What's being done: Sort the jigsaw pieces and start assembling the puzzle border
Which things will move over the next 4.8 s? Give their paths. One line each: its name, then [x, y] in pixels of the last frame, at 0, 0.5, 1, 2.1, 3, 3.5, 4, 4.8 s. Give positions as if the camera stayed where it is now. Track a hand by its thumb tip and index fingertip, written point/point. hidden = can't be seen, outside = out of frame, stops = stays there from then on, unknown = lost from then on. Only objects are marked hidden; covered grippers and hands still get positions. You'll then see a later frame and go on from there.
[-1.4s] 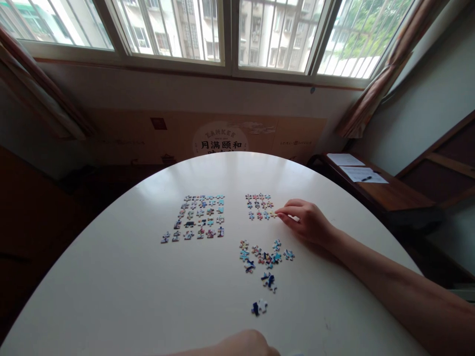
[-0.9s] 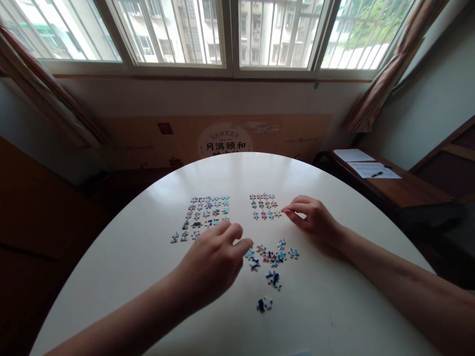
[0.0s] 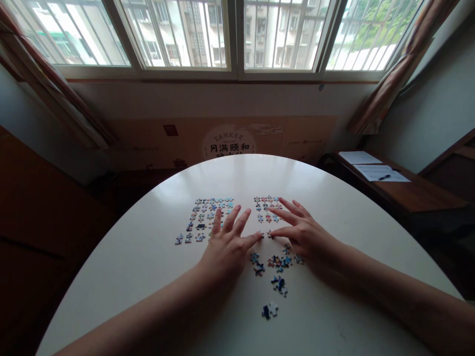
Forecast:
light blue jigsaw piece: [286, 248] [286, 248] [286, 248] [288, 241] [282, 229] stops
sky blue jigsaw piece: [255, 257] [255, 257] [255, 257] [255, 257] [261, 244] stops
left hand: [253, 244]/[261, 236] [254, 241]/[263, 228] [252, 241]/[261, 231] [245, 246]/[253, 261] [249, 248]/[259, 249] [251, 247]/[262, 246] stops
right hand: [286, 239]/[269, 237] [285, 229]/[270, 232] [282, 230]/[271, 232] [297, 245]/[290, 253] [291, 233]/[284, 238] [287, 233]/[282, 236] [285, 232]/[281, 236] [304, 256]/[299, 257]

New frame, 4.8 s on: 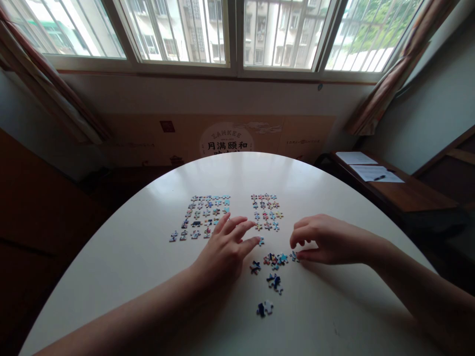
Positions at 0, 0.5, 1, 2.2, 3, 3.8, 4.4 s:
blue and tan jigsaw piece: [295, 256] [300, 238] [284, 226] hidden [283, 225] stops
bright cyan jigsaw piece: [283, 258] [283, 258] [283, 258] [283, 258] [283, 258] [286, 250] [282, 245]
left hand: [246, 245]/[260, 241] [246, 246]/[259, 243] [247, 245]/[259, 244] [250, 248]/[260, 245] [252, 248]/[261, 243] [249, 252]/[255, 261] [252, 253]/[253, 261]
right hand: [301, 254]/[295, 255] [305, 237]/[298, 244] [289, 227]/[285, 229] [280, 229]/[275, 230] [284, 236]/[280, 238] [292, 254]/[292, 257] [286, 247]/[284, 250]

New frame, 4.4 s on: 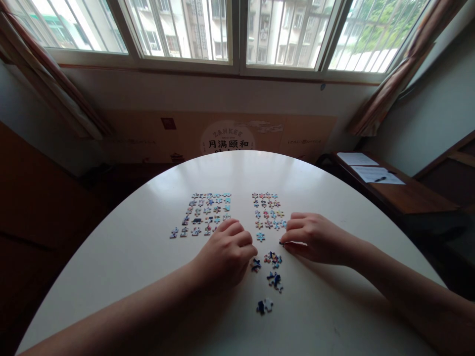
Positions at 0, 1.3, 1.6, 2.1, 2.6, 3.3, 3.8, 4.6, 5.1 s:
bright cyan jigsaw piece: [283, 243] [272, 236] stops
navy and multicoloured jigsaw piece: [276, 260] [276, 260] [284, 263] [287, 261] [285, 239] [281, 236] stops
red and white jigsaw piece: [269, 258] [269, 258] [270, 256] [270, 256] [270, 256] [270, 256] [295, 254] [289, 239] [286, 236]
left hand: [252, 251]/[254, 259] [249, 248]/[264, 246] [256, 257]/[266, 260] [253, 252]/[259, 261] [251, 251]/[257, 261] [250, 249]/[257, 261] [250, 255]/[255, 267] [250, 253]/[257, 262] [249, 255]/[248, 267]
right hand: [287, 245]/[285, 249] [281, 254]/[279, 260] [290, 261]/[293, 266] [290, 262]/[290, 262] [287, 237]/[284, 243] [284, 245]/[279, 252] [303, 253]/[299, 260] [294, 241]/[290, 241] [288, 250]/[290, 253]

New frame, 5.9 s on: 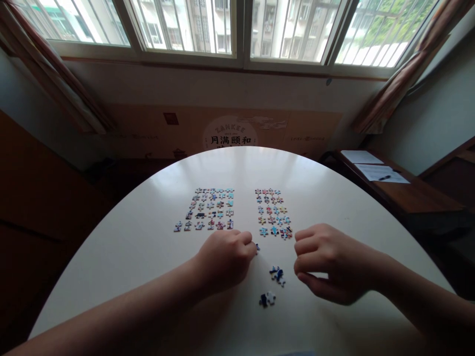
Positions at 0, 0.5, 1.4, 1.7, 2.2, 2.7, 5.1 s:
dark blue jigsaw piece: [256, 248] [251, 233] [251, 223] [251, 222] [250, 220] hidden [255, 183]
navy and white jigsaw piece: [275, 273] [275, 273] [276, 273] [274, 273] [294, 208] [305, 194] [266, 180]
left hand: [244, 250]/[242, 260] [244, 238]/[244, 245] [253, 240]/[252, 226] [253, 240]/[251, 227] [252, 241]/[251, 224] [239, 211]/[243, 208] [247, 191]/[255, 191]
right hand: [301, 276]/[312, 287] [299, 236]/[308, 247] [279, 280]/[276, 278] [278, 279]/[273, 279] [298, 213]/[292, 208] [305, 193]/[302, 191] [272, 182]/[264, 186]

